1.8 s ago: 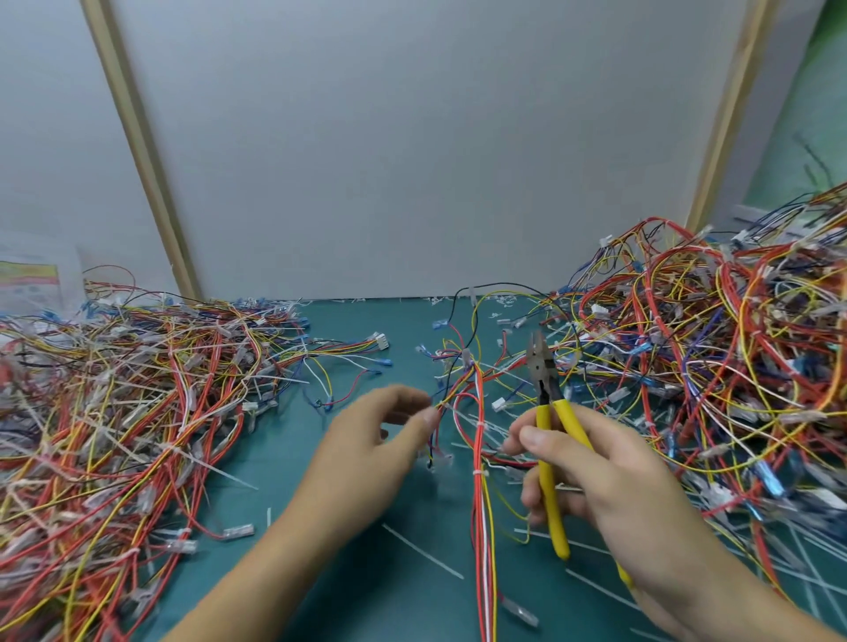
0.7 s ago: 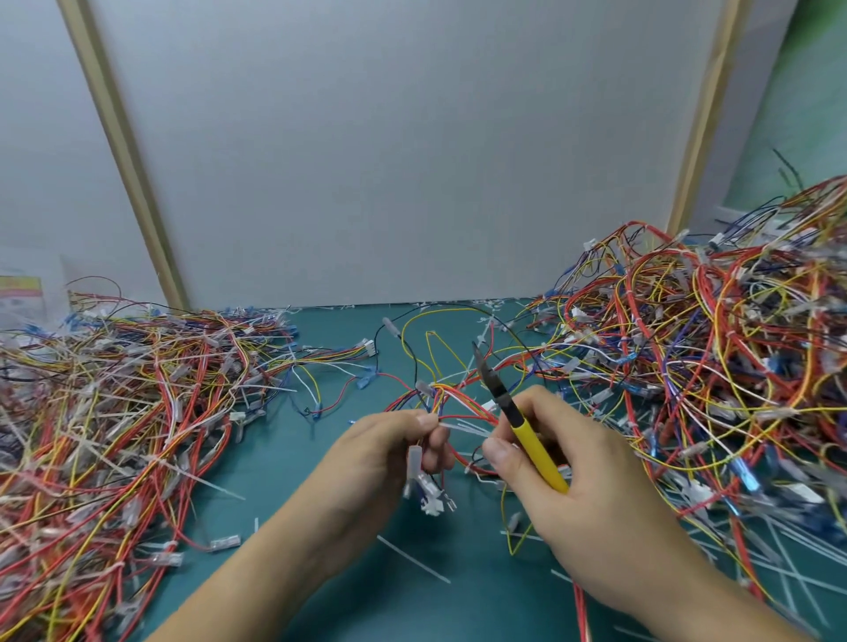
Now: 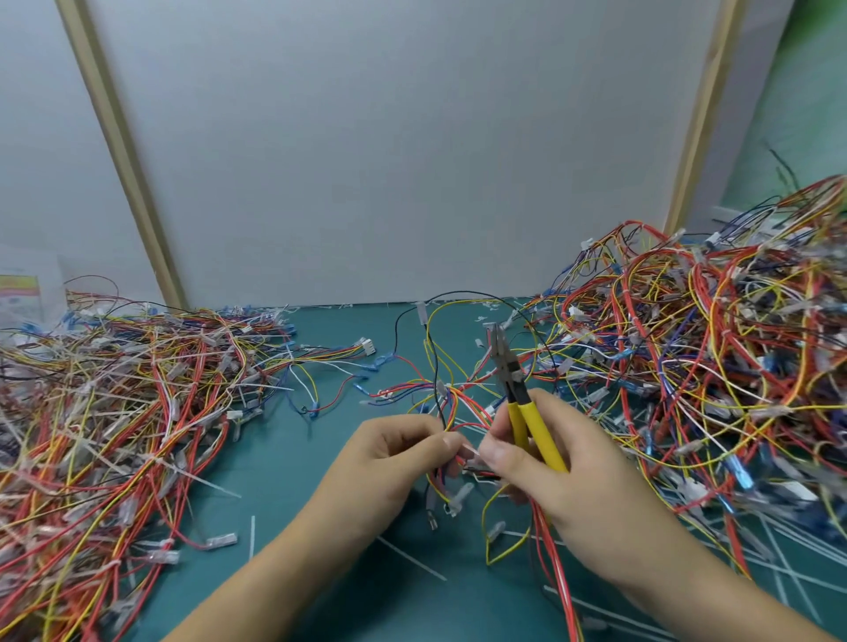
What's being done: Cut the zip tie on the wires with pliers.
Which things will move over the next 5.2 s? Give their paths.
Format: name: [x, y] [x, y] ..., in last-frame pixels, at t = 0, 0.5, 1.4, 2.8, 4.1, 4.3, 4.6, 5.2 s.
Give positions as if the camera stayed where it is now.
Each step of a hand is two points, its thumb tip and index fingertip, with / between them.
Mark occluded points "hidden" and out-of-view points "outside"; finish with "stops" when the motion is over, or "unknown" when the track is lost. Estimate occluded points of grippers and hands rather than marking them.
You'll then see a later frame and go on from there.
yellow-handled cutting pliers: [525, 418] [515, 422] [503, 390] [504, 486] [505, 484] [508, 483] [526, 409] [533, 383]
multicolored wire bundle: [470, 426] [464, 437] [467, 405] [459, 402] [459, 400] [464, 398] [465, 408] [416, 445]
left hand: [465, 436]/[458, 475] [450, 446]/[440, 468] [446, 430]/[443, 428] [433, 411]/[432, 414] [440, 413]/[437, 423] [437, 413]/[434, 418] [421, 415]/[415, 422] [415, 390]/[404, 381]
right hand: [478, 441]/[492, 445] [480, 458]/[486, 442] [478, 414]/[485, 411] [471, 435]/[478, 506] [472, 437]/[482, 501] [472, 437]/[486, 499] [486, 393]/[487, 435] [499, 381]/[499, 398]

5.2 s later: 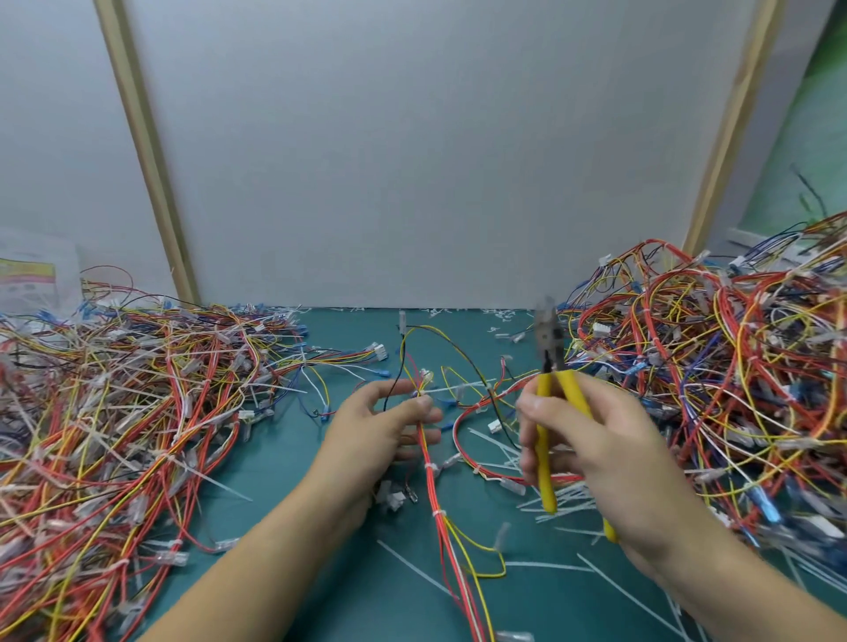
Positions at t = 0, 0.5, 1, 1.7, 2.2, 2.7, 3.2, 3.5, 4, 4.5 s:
yellow-handled cutting pliers: [557, 401] [546, 410] [552, 404] [548, 400] [559, 393] [525, 424] [500, 460] [501, 459] [504, 461] [529, 425]
multicolored wire bundle: [429, 457] [431, 464] [443, 471] [457, 461] [446, 459] [418, 452] [416, 458] stops
left hand: [430, 400]/[418, 389] [439, 406]/[434, 390] [484, 422]/[460, 444] [483, 427]/[467, 444] [481, 419]/[478, 423] [445, 386]/[446, 382] [441, 380]/[443, 356] [445, 385]/[447, 361] [448, 383]/[449, 359] [361, 354]/[363, 384]
right hand: [521, 397]/[521, 414] [505, 433]/[504, 419] [514, 425]/[506, 407] [503, 418]/[510, 410] [513, 407]/[520, 400] [494, 407]/[495, 445] [472, 445]/[476, 486] [473, 444]/[475, 485] [474, 440]/[480, 490] [508, 400]/[495, 439]

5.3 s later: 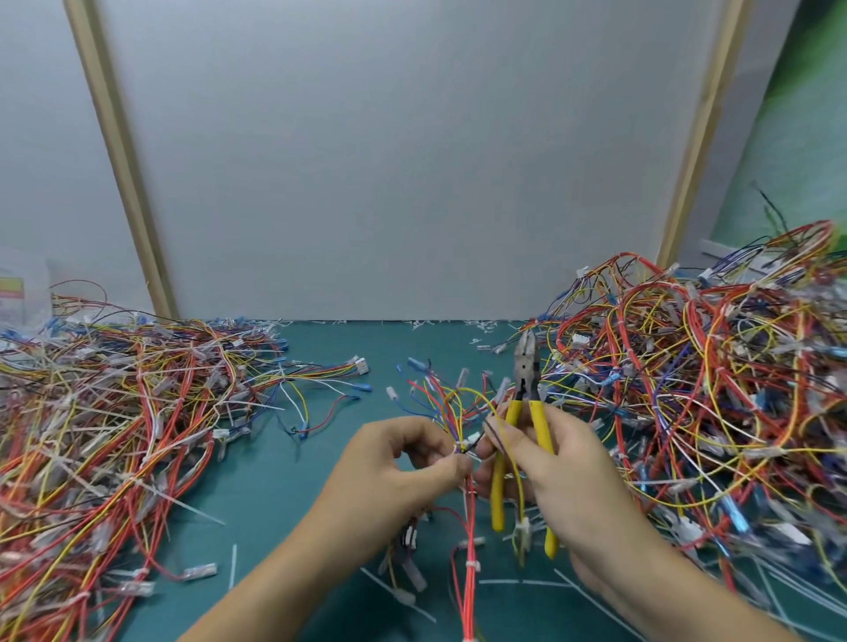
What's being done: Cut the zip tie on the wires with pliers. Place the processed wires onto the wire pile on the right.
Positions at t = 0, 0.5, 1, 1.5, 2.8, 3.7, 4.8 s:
yellow-handled cutting pliers: [525, 426] [515, 429] [526, 421] [489, 490] [493, 492] [515, 466] outside
multicolored wire bundle: [468, 479] [438, 471] [454, 476] [422, 453] [425, 460] [439, 484] hidden
left hand: [466, 462]/[450, 482] [466, 439]/[461, 459] [464, 454]/[455, 458] [421, 407]/[417, 398] [426, 415]/[429, 397] [462, 517]/[375, 509] unknown
right hand: [490, 418]/[484, 432] [479, 430]/[474, 435] [489, 412]/[486, 422] [465, 435]/[462, 509] [463, 437]/[466, 514] [501, 430]/[476, 466] [439, 558]/[442, 534]

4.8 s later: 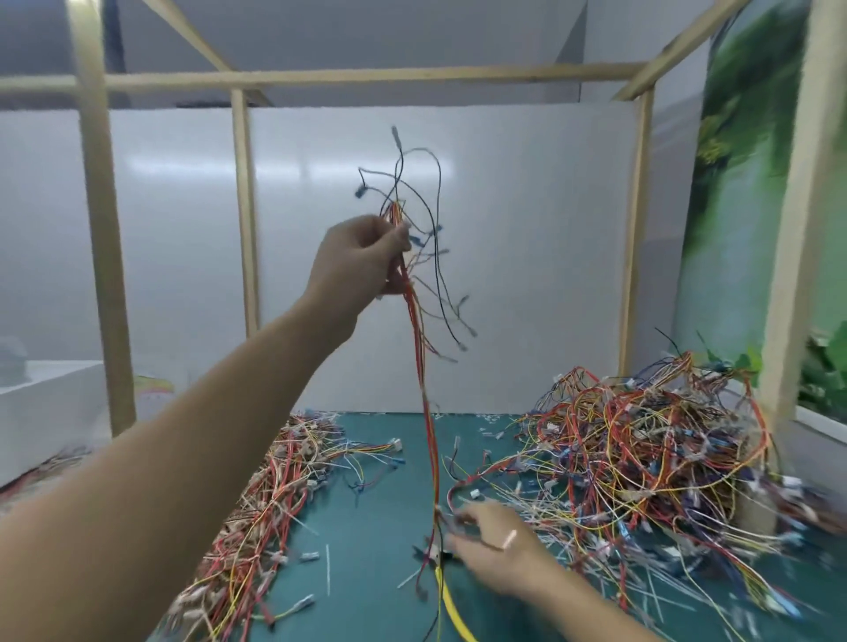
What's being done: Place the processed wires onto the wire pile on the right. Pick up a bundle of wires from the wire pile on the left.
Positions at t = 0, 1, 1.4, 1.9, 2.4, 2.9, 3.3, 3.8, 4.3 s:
multicolored wire bundle: [418, 338] [412, 414] [456, 415] [487, 441] [662, 417] stops
multicolored wire bundle with white connector: hidden hidden hidden hidden hidden hidden hidden [273, 488] [337, 481]
left hand: [406, 227]/[405, 251] [361, 356]/[371, 351] [380, 395]/[402, 354] [449, 506]/[432, 422] [280, 486]/[288, 466] [208, 494]/[181, 503] [203, 447]/[223, 424] [281, 500]/[276, 483] [367, 514]/[358, 528]
right hand: [446, 536]/[449, 532] [489, 480]/[483, 528] [511, 387]/[479, 405] [492, 409]/[479, 412] [614, 399]/[646, 335] [404, 532]/[410, 521] [419, 528]/[418, 535] [401, 545]/[396, 550] [404, 543]/[397, 551]

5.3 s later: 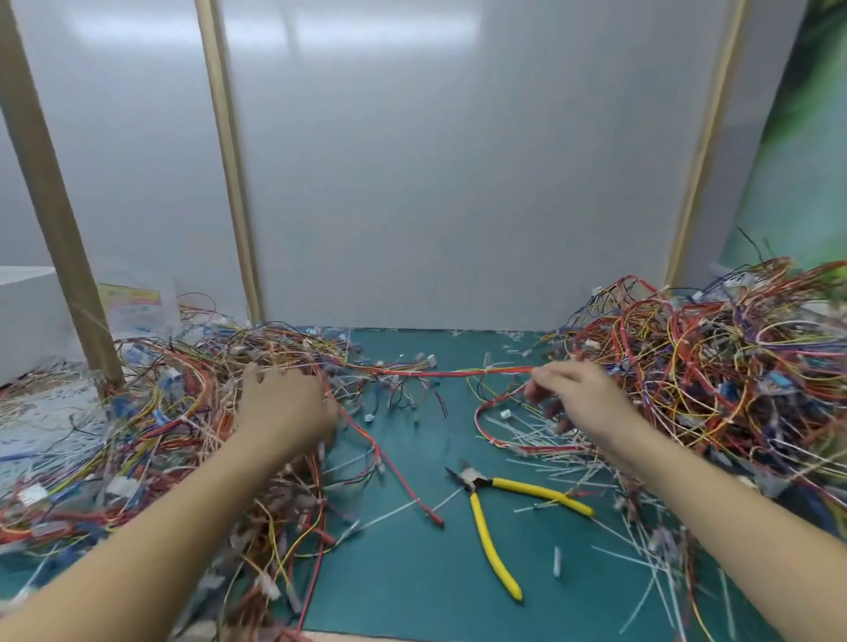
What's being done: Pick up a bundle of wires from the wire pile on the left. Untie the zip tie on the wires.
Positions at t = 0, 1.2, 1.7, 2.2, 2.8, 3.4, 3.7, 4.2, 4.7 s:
multicolored wire bundle with white connector: [423, 375] [500, 358] [427, 255] [459, 324] [423, 358] [467, 375] [515, 349] [518, 339] [489, 392]
left hand: [332, 393]/[319, 394] [421, 368]/[416, 369] [310, 171]/[315, 176] [429, 365]/[411, 372] [420, 360]/[417, 363] [414, 390]/[409, 410] [344, 456]/[338, 433] [456, 336]/[465, 338] [484, 391]/[476, 391]
right hand: [537, 371]/[529, 398] [635, 320]/[620, 363] [509, 353]/[503, 371] [536, 330]/[523, 341] [461, 277]/[460, 283] [480, 425]/[477, 415] [531, 383]/[526, 372] [534, 358]/[528, 349] [507, 402]/[483, 397]

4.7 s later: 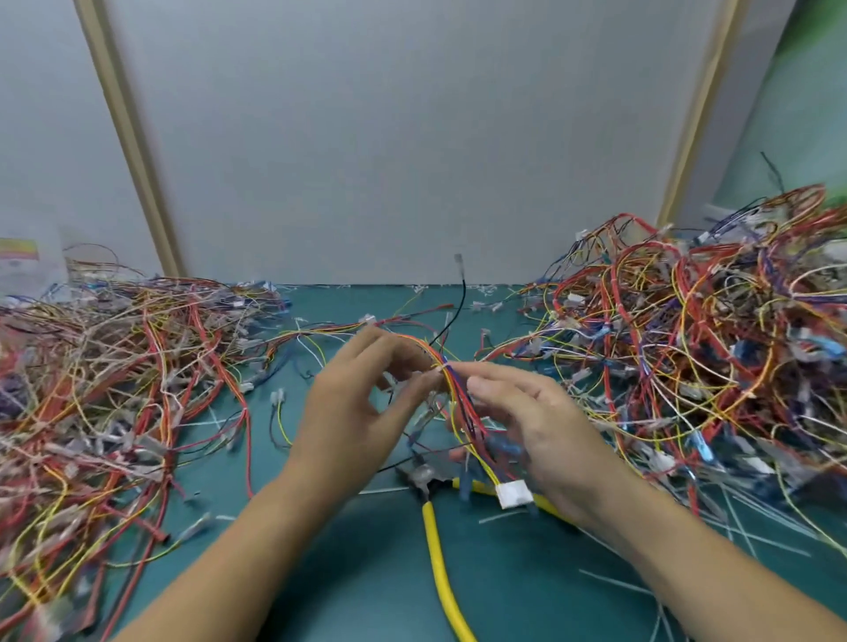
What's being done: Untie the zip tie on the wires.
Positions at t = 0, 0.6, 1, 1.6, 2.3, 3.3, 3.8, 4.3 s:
multicolored wire bundle with white connector: [443, 371] [460, 369] [446, 377] [445, 381] [470, 373] [461, 391] [481, 376] [489, 396]
left hand: [436, 370]/[426, 371] [444, 379]/[433, 389] [440, 396]/[436, 403] [449, 419]/[417, 437] [398, 356]/[403, 351] [449, 391]/[451, 402] [449, 388]/[446, 411] [458, 401]/[449, 417]
right hand: [469, 382]/[436, 378] [469, 387]/[478, 371] [462, 406]/[454, 403] [469, 406]/[458, 400] [483, 396]/[483, 393] [457, 397]/[447, 386] unknown

